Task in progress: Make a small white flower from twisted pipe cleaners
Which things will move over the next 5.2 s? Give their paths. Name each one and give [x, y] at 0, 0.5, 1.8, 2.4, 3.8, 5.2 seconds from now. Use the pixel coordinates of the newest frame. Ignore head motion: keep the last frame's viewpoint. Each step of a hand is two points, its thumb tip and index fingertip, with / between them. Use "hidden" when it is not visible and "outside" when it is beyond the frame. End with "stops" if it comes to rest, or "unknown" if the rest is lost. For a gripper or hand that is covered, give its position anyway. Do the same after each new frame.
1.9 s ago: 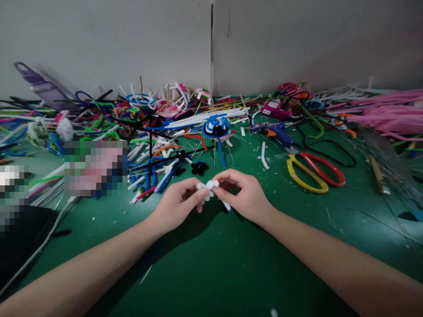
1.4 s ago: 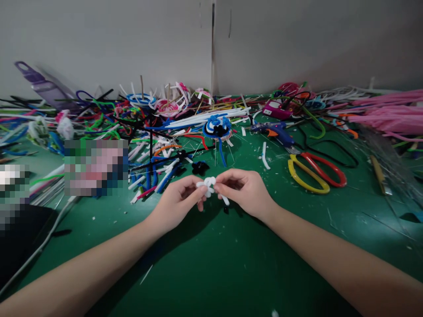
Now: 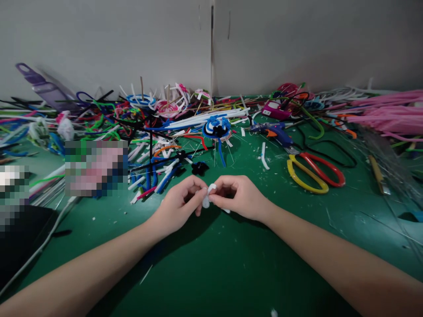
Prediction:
right hand: [209, 200]/[211, 198] [209, 194]/[214, 204] [210, 193]/[207, 191] [210, 195]/[208, 196] [209, 201]/[210, 206] [208, 201]/[211, 207]

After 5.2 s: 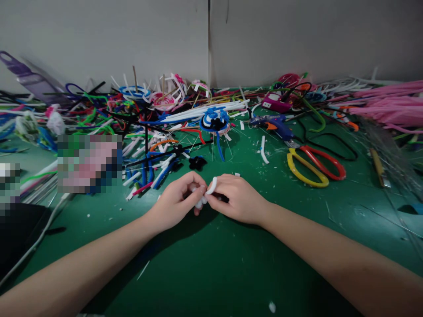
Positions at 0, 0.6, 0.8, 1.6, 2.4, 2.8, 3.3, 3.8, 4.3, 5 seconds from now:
white pipe cleaner flower: [203, 197] [203, 197] [203, 197] [204, 197] [202, 192] [200, 191] [197, 188] [199, 189] [200, 180] [200, 181]
left hand: [206, 187]/[204, 192] [207, 187]/[205, 192] [207, 187]/[206, 191] [204, 188]/[203, 192] [202, 182]/[201, 187] [200, 179]/[200, 185] [198, 177]/[197, 183] [198, 177]/[200, 184] [194, 173]/[200, 174] [203, 180]/[205, 186]
right hand: [206, 196]/[209, 202] [206, 196]/[210, 202] [206, 194]/[211, 202] [207, 193]/[207, 201] [207, 190]/[207, 194] [208, 189]/[206, 192] [201, 196]/[205, 183] [208, 190]/[204, 193] [213, 184]/[209, 188] [210, 190]/[207, 192]

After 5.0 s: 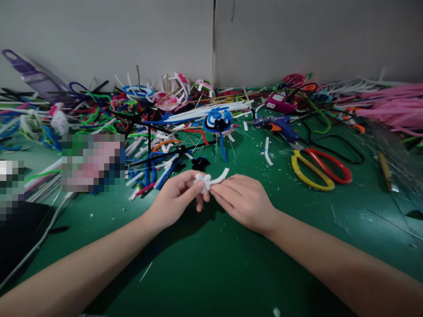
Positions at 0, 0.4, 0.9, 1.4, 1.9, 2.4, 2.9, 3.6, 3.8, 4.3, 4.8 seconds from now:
white pipe cleaner flower: [204, 182] [200, 180] [207, 188] [208, 190] [211, 193] stops
left hand: [207, 182]/[209, 188] [201, 177]/[205, 183] [207, 184]/[211, 184] [207, 185]/[214, 182] [211, 193]/[216, 185] [213, 195]/[213, 187] [212, 200]/[211, 192] [215, 198]/[210, 195] [214, 197]/[206, 194] [212, 198]/[210, 197] [208, 198]/[208, 202]
right hand: [214, 192]/[211, 194] [226, 186]/[210, 184] [217, 191]/[212, 189] [216, 195]/[213, 190] [218, 194]/[214, 193] [218, 193]/[214, 192] [217, 197]/[210, 194] [217, 196]/[210, 193] [216, 196]/[211, 192] [216, 195]/[213, 199] [216, 196]/[224, 204]

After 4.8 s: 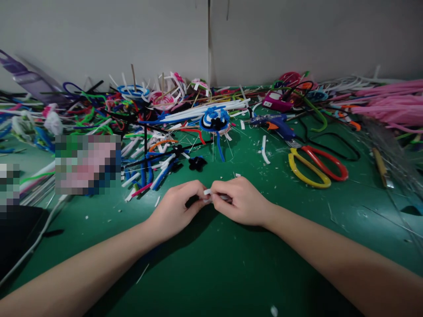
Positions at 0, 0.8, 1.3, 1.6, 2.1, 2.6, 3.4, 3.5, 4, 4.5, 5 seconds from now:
left hand: [205, 197]/[205, 202] [207, 196]/[207, 192] [206, 199]/[207, 196] stops

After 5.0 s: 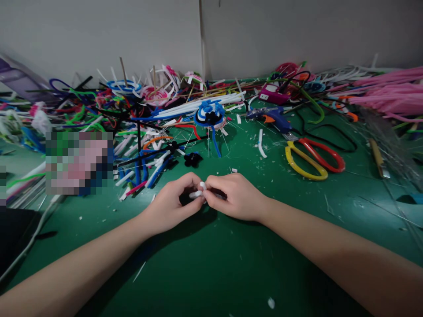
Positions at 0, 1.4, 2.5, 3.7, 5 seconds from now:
right hand: [205, 194]/[212, 198] [207, 188]/[211, 194] [205, 188]/[207, 191] [203, 193]/[210, 194] [202, 190]/[205, 187]

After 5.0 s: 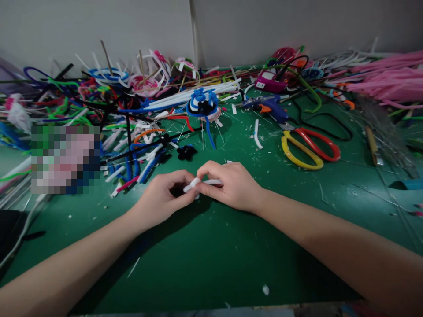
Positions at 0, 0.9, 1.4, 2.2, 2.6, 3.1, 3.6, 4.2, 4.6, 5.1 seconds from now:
white pipe cleaner flower: [195, 185] [191, 183] [186, 177] [191, 179] stops
left hand: [200, 189]/[196, 194] [198, 183]/[195, 184] [192, 175]/[191, 178] [198, 180]/[197, 178] stops

